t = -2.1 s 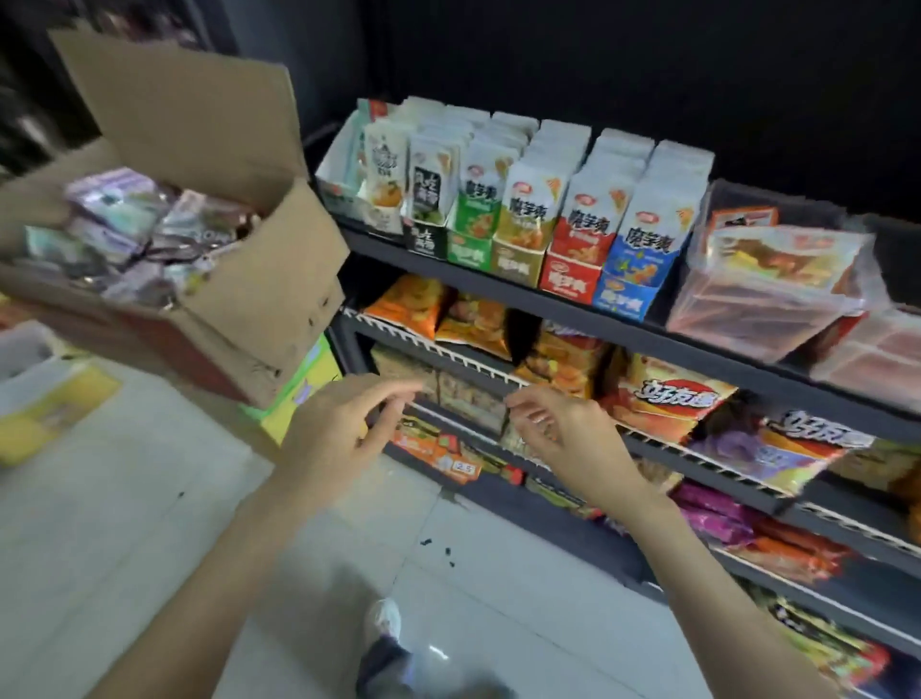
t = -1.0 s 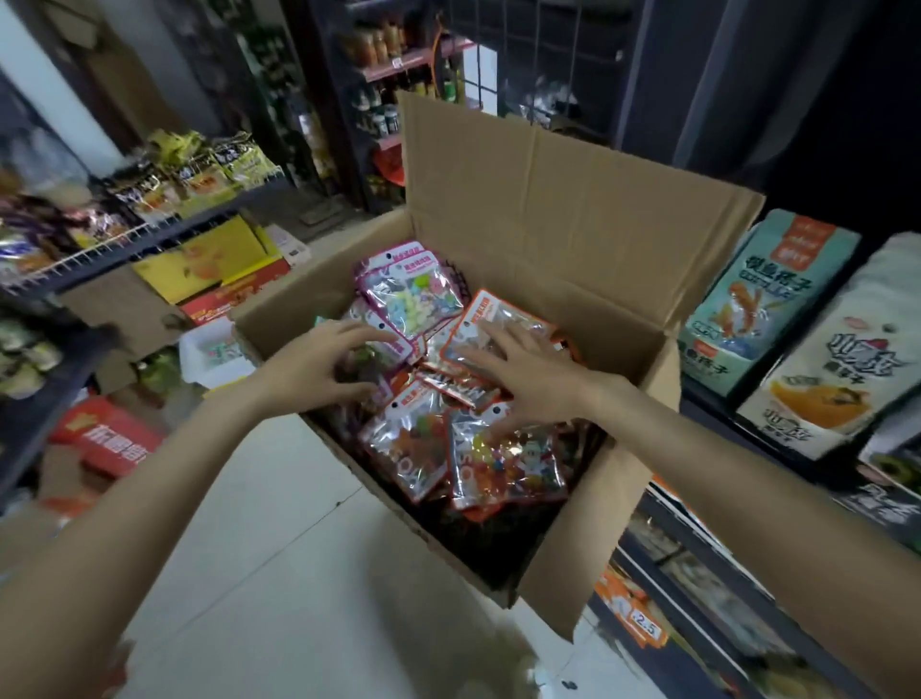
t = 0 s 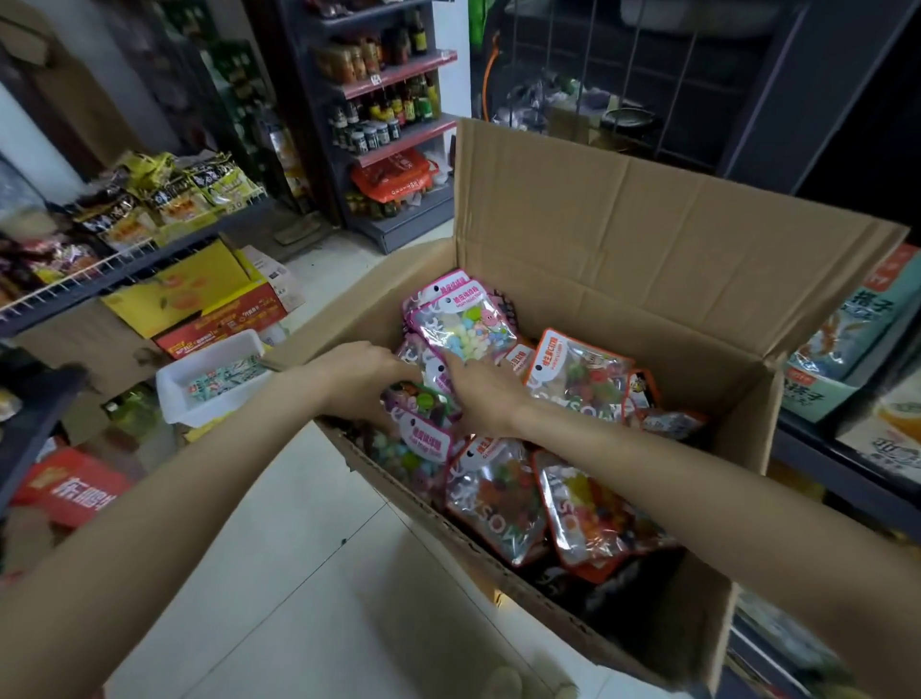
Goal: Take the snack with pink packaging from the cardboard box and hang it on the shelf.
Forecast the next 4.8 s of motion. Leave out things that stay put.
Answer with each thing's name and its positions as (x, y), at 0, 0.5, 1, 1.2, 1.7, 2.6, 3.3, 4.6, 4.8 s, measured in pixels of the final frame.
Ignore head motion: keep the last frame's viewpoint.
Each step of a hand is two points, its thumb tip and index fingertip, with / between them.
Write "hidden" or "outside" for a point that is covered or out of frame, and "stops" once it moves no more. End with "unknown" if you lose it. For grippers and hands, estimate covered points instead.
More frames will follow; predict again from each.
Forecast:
green candy packet: (420, 392) (408, 358) (458, 354) (448, 338) (548, 332) outside hidden hidden hidden
pink marshmallow packet: (412, 447) (441, 399) (461, 424) (465, 413) (606, 410) outside hidden hidden hidden
pink marshmallow packet: hidden (464, 325) (482, 326) (476, 318) (594, 304) outside hidden hidden hidden
pink marshmallow packet: hidden hidden hidden hidden (611, 320) outside hidden hidden hidden
left hand: (406, 425)/(426, 382) (415, 371)/(430, 342) (456, 387)/(462, 308) (454, 379)/(441, 283) (552, 376)/(548, 274) outside unknown
right hand: (448, 432)/(444, 348) (494, 353)/(485, 333) (471, 391)/(482, 348) (484, 374)/(483, 335) (632, 349)/(630, 329) outside unknown

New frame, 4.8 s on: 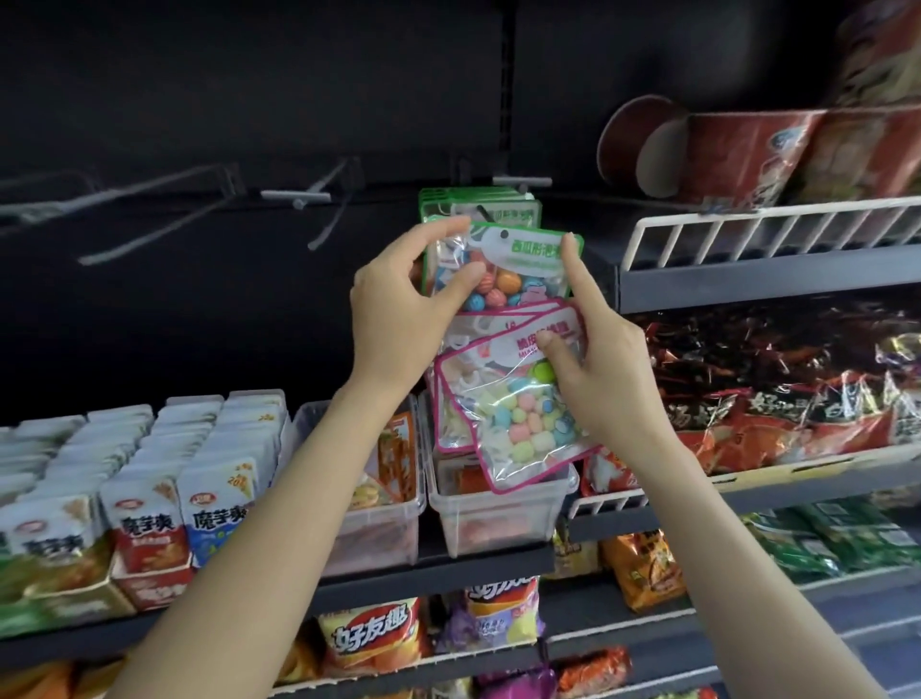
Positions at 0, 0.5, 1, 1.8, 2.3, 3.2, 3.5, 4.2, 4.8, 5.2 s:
green candy packet: (501, 270) (485, 260) (487, 220) (487, 220) (487, 220) hidden hidden hidden hidden hidden
pink marshmallow packet: (521, 404) (517, 393) (555, 405) (544, 378) (519, 348) (485, 320) (481, 323) (497, 365) (494, 338) (527, 354)
pink marshmallow packet: (460, 343) (461, 329) (431, 361) (464, 304) (474, 259) (462, 234) (476, 221) stops
pink marshmallow packet: (482, 350) (490, 345) (490, 345) (497, 305) (493, 277) (468, 268) (462, 274) (480, 271) (487, 252) (483, 263)
left hand: (480, 259)/(465, 216) (466, 237)/(449, 201) (450, 327)/(473, 322) (427, 258)/(442, 268) (429, 238)/(441, 254) (422, 226)/(428, 233) (415, 258)/(396, 238) (437, 240)/(430, 241) (463, 262)/(446, 217) (455, 251)/(444, 207)
right hand: (541, 330)/(573, 231) (547, 337)/(549, 288) (595, 337)/(608, 298) (593, 312)/(578, 271) (576, 293)/(557, 236) (537, 291)/(529, 213) (527, 281)/(519, 219) (555, 310)/(555, 244) (554, 289)/(551, 237) (593, 309)/(560, 269)

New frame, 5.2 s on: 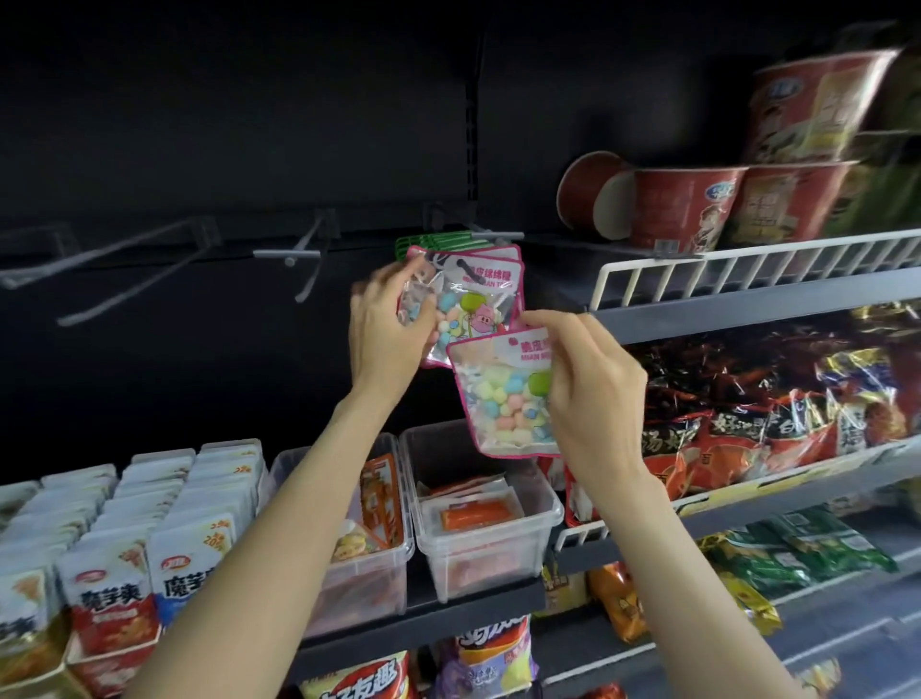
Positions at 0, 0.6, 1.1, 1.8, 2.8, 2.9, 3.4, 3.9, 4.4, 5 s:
pink marshmallow packet: (511, 392) (468, 337) (455, 302) (459, 282) stops
pink marshmallow packet: (460, 306) (458, 265) hidden hidden hidden hidden hidden hidden hidden hidden
left hand: (434, 296)/(422, 256) (485, 356)/(440, 278) (463, 323)/(413, 260) (361, 388)/(374, 369) unknown
right hand: (568, 347)/(536, 311) (530, 288)/(491, 263) (474, 317)/(482, 269) (485, 376)/(483, 363) outside outside outside outside outside outside

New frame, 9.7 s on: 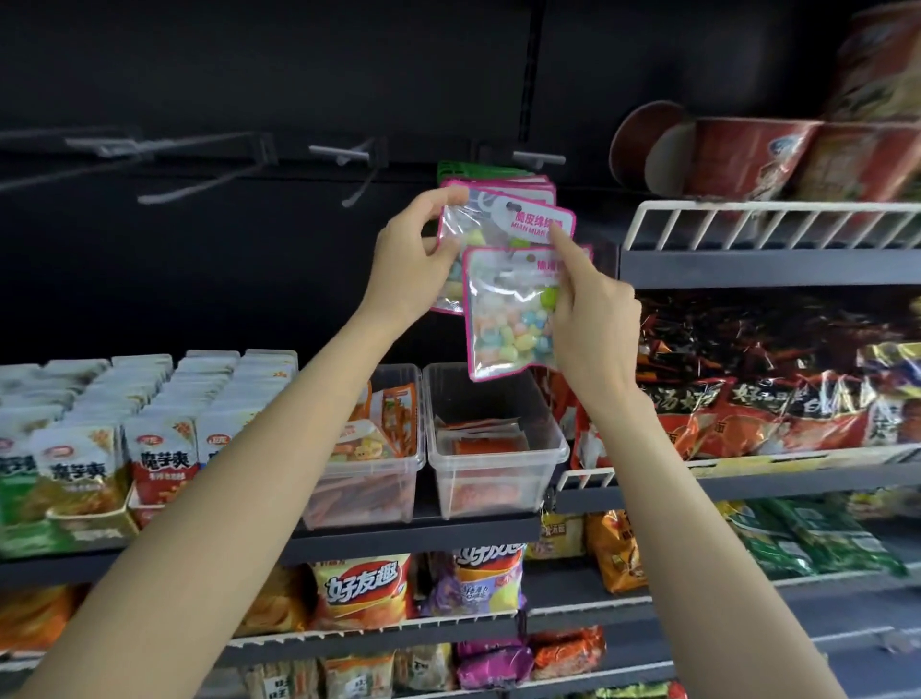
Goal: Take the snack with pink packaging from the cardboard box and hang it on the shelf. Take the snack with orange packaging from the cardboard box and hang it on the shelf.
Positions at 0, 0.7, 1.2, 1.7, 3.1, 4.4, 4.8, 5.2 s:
pink marshmallow packet: (518, 311) (513, 281) (496, 261) (497, 239) hidden hidden hidden hidden
pink marshmallow packet: (497, 238) (497, 194) (497, 194) hidden hidden hidden hidden hidden
left hand: (457, 232)/(465, 193) (431, 219)/(449, 203) (496, 278)/(454, 192) (485, 254)/(451, 186) outside outside outside outside
right hand: (564, 274)/(559, 221) (574, 244)/(555, 210) (542, 227)/(537, 185) (508, 259)/(520, 212) outside outside outside outside

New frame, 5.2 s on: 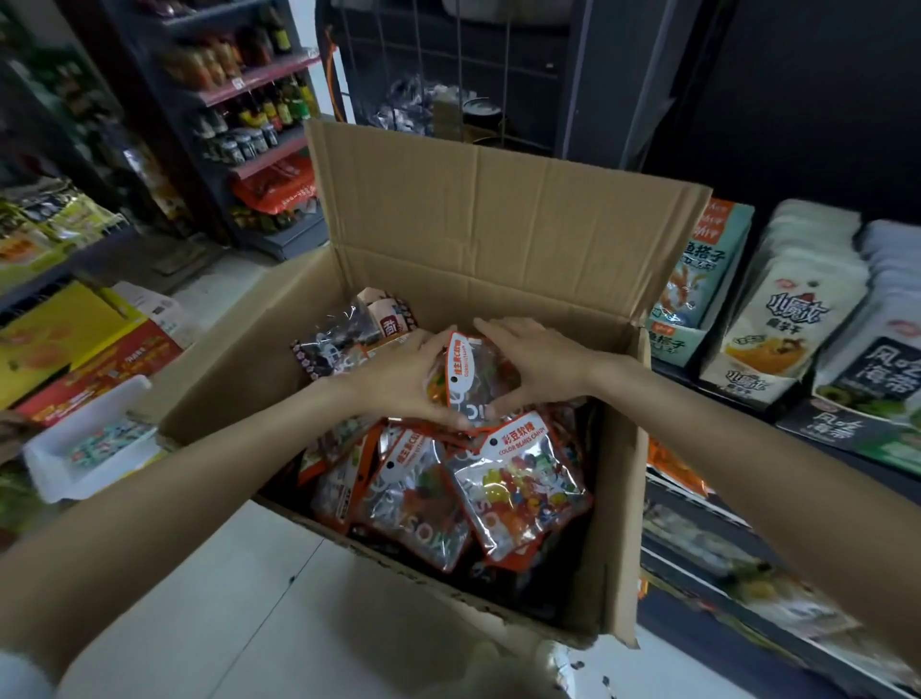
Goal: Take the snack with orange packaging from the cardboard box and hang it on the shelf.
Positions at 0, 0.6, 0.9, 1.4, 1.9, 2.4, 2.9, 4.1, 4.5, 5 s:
orange Mosaic gummy packet: (479, 378) (537, 428) (526, 495) (536, 489) (578, 376) (773, 398) outside hidden hidden hidden
orange jelly bean packet: hidden (461, 383) (463, 399) (445, 438) (428, 359) (622, 316) outside outside hidden hidden
orange candy packet: hidden hidden hidden hidden (528, 330) (736, 273) outside hidden hidden hidden
left hand: (471, 425)/(459, 325) (460, 437)/(455, 331) (456, 440)/(469, 336) (458, 452)/(475, 360) (441, 370)/(426, 325) (702, 317)/(642, 243) outside unknown
right hand: (485, 416)/(475, 317) (519, 414)/(511, 397) (517, 487)/(492, 401) (519, 478)/(512, 423) (581, 354)/(587, 322) (793, 374)/(794, 339) outside unknown

